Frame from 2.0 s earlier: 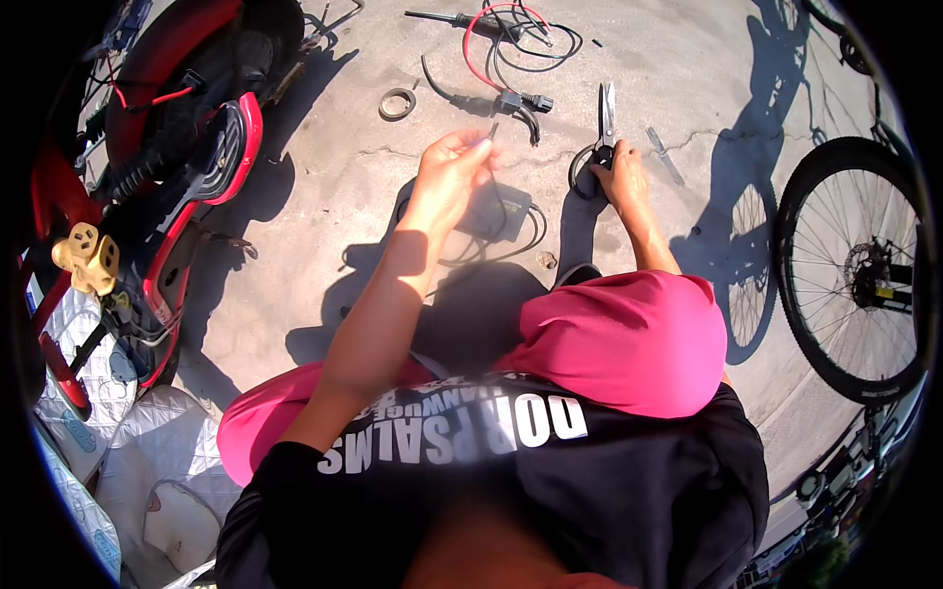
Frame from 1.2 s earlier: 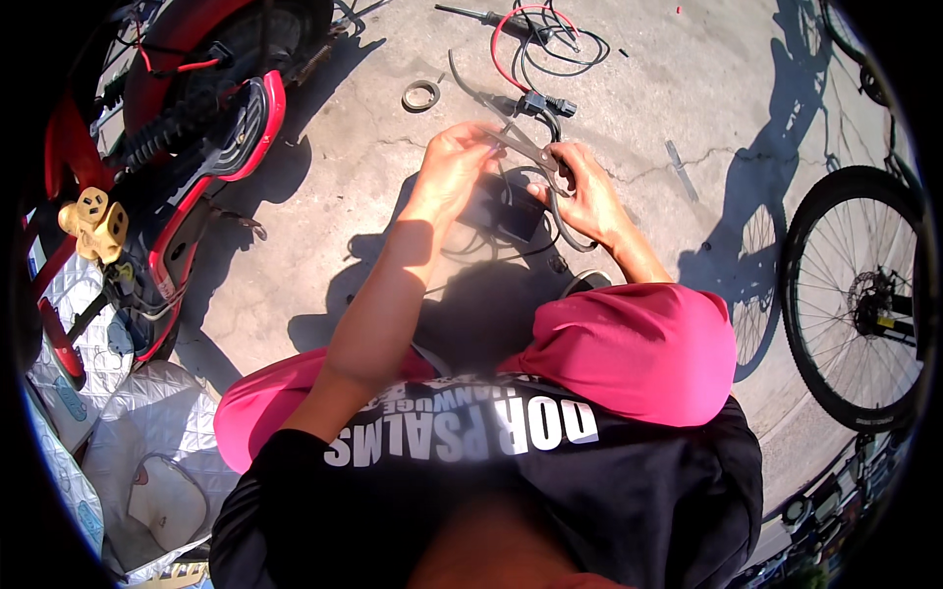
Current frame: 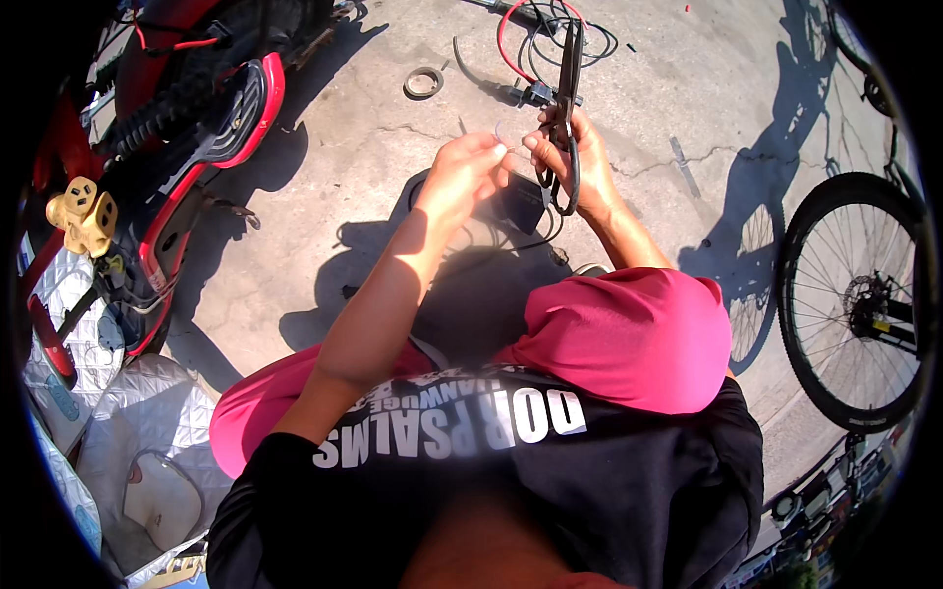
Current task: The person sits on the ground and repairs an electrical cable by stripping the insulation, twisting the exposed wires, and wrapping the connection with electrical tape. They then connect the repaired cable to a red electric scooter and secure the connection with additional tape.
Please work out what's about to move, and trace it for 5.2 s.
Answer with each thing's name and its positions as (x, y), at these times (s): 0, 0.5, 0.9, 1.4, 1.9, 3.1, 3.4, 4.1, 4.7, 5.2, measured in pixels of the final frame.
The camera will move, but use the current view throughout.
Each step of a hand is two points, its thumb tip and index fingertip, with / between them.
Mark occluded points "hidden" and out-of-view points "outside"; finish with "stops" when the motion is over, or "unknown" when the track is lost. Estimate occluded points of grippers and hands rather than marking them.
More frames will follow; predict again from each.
black-handled scissors: (564, 121) (548, 152) (542, 158) (541, 163) (542, 161) (631, 140) (657, 140) stops
black charger with cable: (513, 203) (510, 197) (512, 199) (509, 202) (505, 201) (504, 196) (502, 196) (483, 189) stops
black cable with plug connectors: (541, 94) (541, 94) (541, 94) (541, 94) (541, 94) (541, 94) (541, 94) (560, 101) (560, 102) (549, 99)
left hand: (506, 146)/(509, 148) (492, 126)/(498, 127) (495, 130)/(501, 134) (494, 134)/(493, 142) (500, 134)/(495, 135) (491, 140)/(495, 144) (472, 128)/(482, 128) (384, 125)/(387, 126) (294, 118)/(296, 119) (400, 94)/(406, 89)
right hand: (530, 140)/(541, 124) (532, 174)/(553, 149) (528, 174)/(543, 151) (532, 174)/(542, 153) (531, 174)/(543, 151) (611, 140)/(613, 147) (647, 158)/(668, 153) (580, 125)/(588, 123) (564, 54)/(566, 29) (563, 125)/(557, 117)

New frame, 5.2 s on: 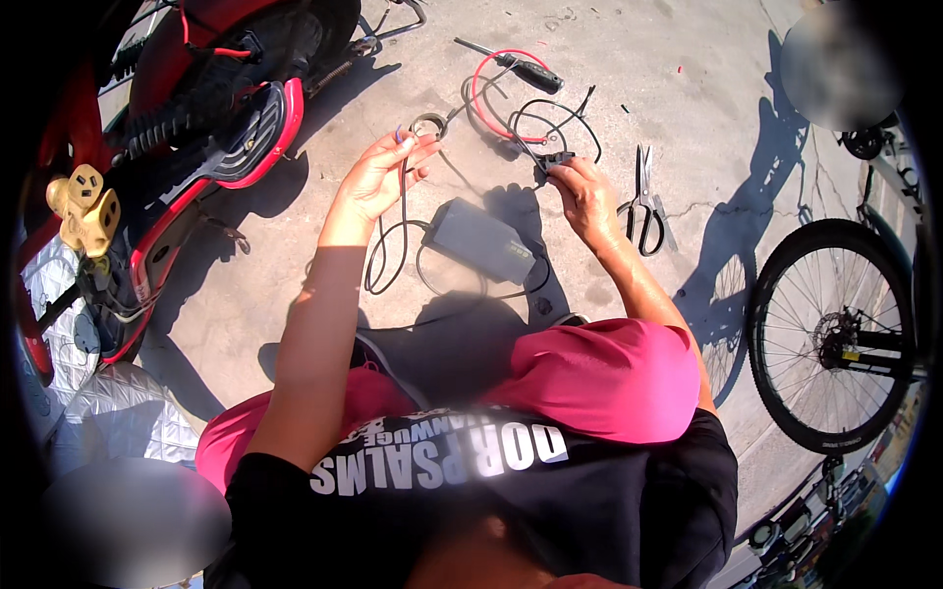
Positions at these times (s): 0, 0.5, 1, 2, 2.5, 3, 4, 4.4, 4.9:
black charger with cable: (477, 240) (483, 242) (496, 249) (499, 250) (503, 250) (501, 246) (502, 256) (502, 250) (496, 257)
black cable with plug connectors: (551, 161) (548, 161) (554, 168) (558, 175) (577, 172) (577, 169) (583, 182) stops
left hand: (408, 140)/(414, 136) (468, 134)/(478, 136) (504, 169)/(509, 169) (515, 179)/(513, 176) (513, 182)/(504, 178) (513, 187)/(514, 177) (501, 195)/(502, 202) (506, 199)/(506, 201) (500, 213)/(500, 211)
right hand: (557, 183)/(552, 175) (533, 203)/(533, 182) (544, 159)/(548, 149) (526, 181)/(525, 179) (525, 179)/(525, 178) (520, 183)/(523, 185) (517, 218)/(522, 209) (528, 205)/(520, 206) (518, 216)/(520, 222)

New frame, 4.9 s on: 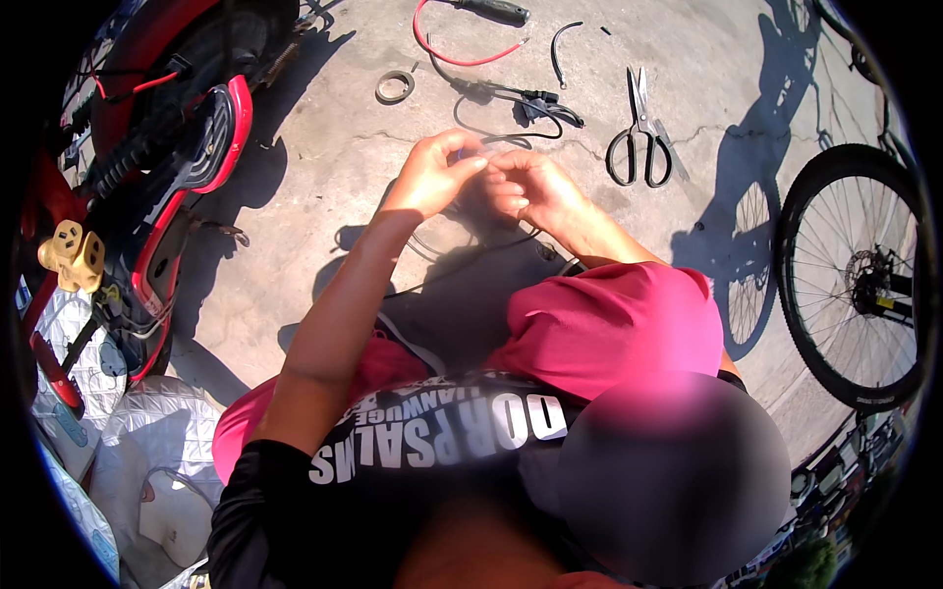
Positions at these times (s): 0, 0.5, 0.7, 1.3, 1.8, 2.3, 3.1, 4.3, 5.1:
roll of black electrical tape: (393, 87) (393, 87) (393, 87) (393, 87) (393, 87) (393, 87) (393, 87) (393, 87) (427, 74)
black charger with cable: (479, 206) (478, 203) (478, 211) (475, 212) (479, 213) (481, 214) (482, 201) (469, 206) (460, 195)
black cable with plug connectors: (536, 105) (531, 105) (534, 107) (529, 106) (527, 104) (525, 105) (520, 108) (510, 107) (516, 95)
left hand: (477, 159)/(477, 157) (481, 151)/(481, 155) (483, 159)/(484, 155) (485, 153)/(484, 151) (488, 151)/(487, 147) (484, 147)/(482, 145) (480, 141)/(482, 144) (435, 135)/(443, 136) (394, 130)/(402, 128)
right hand: (495, 159)/(498, 165) (497, 171)/(497, 154) (494, 170)/(499, 167) (497, 159)/(497, 164) (499, 155)/(497, 160) (495, 154)/(494, 160) (499, 154)/(502, 148) (453, 145)/(459, 150) (456, 83)/(447, 83)

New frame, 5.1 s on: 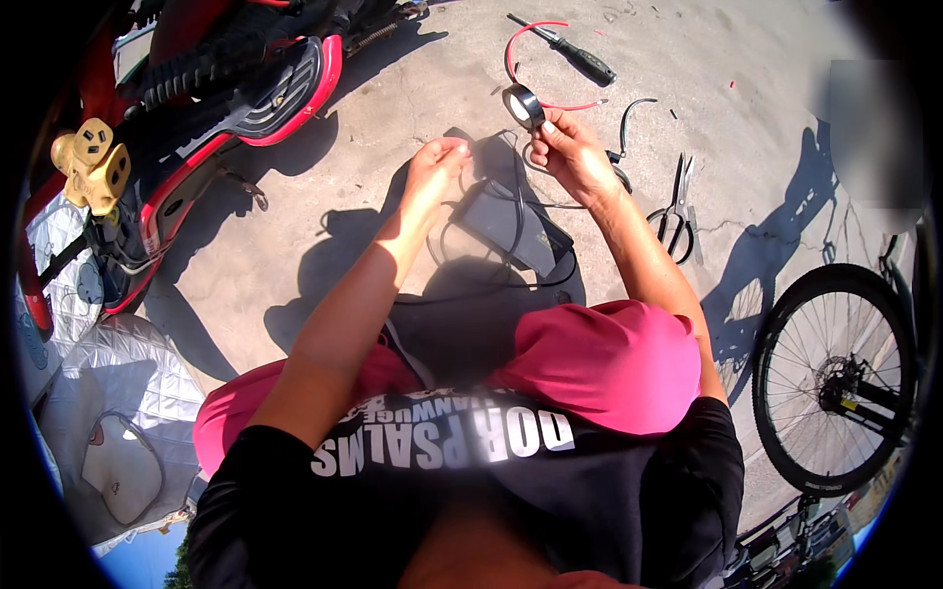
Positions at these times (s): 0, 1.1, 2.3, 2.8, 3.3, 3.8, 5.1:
roll of black electrical tape: (523, 107) (575, 171) (557, 167) (527, 156) (520, 163) hidden (359, 272)
black charger with cable: (510, 228) (542, 248) (538, 244) (534, 242) (528, 238) (535, 241) (519, 229)
left hand: (466, 145)/(471, 145) (555, 198)/(561, 184) (540, 200)/(548, 183) (544, 185)/(541, 161) (527, 176)/(553, 142) (497, 151)/(493, 145) (368, 263)/(381, 258)
right hand: (544, 125)/(536, 121) (594, 184)/(594, 179) (581, 181)/(581, 169) (587, 197)/(582, 194) (638, 203)/(599, 192) (600, 172)/(594, 163) (572, 207)/(562, 249)

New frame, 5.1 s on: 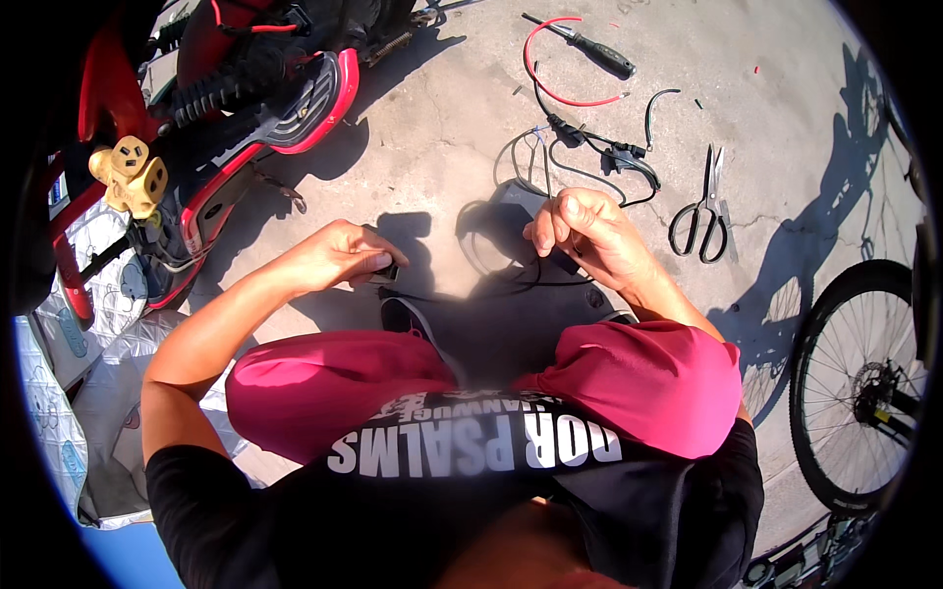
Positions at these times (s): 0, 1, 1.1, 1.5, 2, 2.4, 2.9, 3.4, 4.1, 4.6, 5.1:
roll of black electrical tape: (383, 269) (440, 173) (444, 165) (461, 141) stops
left hand: (391, 261)/(404, 256) (521, 181)/(533, 172) (526, 178)/(530, 169) (552, 196)/(552, 189) (545, 143)/(545, 150) (541, 161)/(546, 162) (521, 152)/(526, 152) (513, 157)/(513, 156) (510, 168)/(509, 163) (506, 160)/(511, 161) (514, 171)/(511, 167)
right hand: (579, 199)/(573, 242) (596, 151)/(542, 162) (566, 184)/(554, 175) (555, 213)/(553, 197) (581, 179)/(582, 179) (561, 174)/(560, 170) (550, 169)/(551, 164) (535, 168)/(535, 163) (522, 175)/(517, 173) (523, 164)/(520, 170) (523, 171)/(522, 178)

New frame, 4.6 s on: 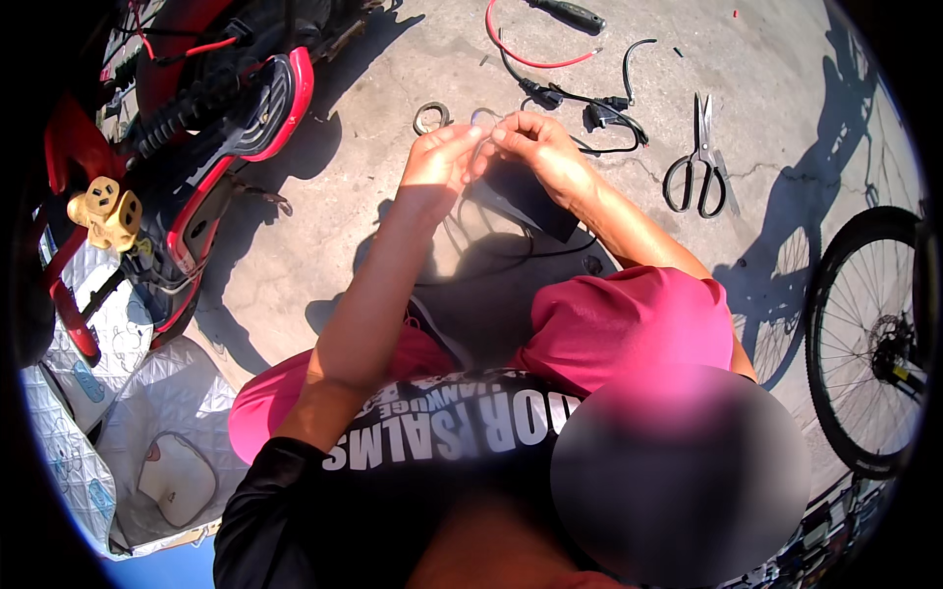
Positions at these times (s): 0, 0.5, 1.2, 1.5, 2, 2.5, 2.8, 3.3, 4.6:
black charger with cable: (528, 202) (529, 202) (526, 204) (525, 208) (526, 209) (524, 206) (520, 208) (521, 220) (520, 221)
left hand: (477, 133)/(483, 133) (487, 143)/(485, 138) (489, 137)/(495, 136) (481, 136)/(488, 143) (481, 140)/(486, 145) (500, 148)/(499, 135) (494, 146)/(493, 141) (495, 157)/(502, 162) (488, 150)/(492, 156)
right hand: (495, 134)/(493, 140) (496, 142)/(497, 149) (507, 130)/(502, 144) (508, 139)/(495, 138) (510, 147)/(513, 141) (517, 142)/(524, 131) (515, 136)/(514, 125) (511, 151)/(490, 143) (531, 148)/(518, 147)

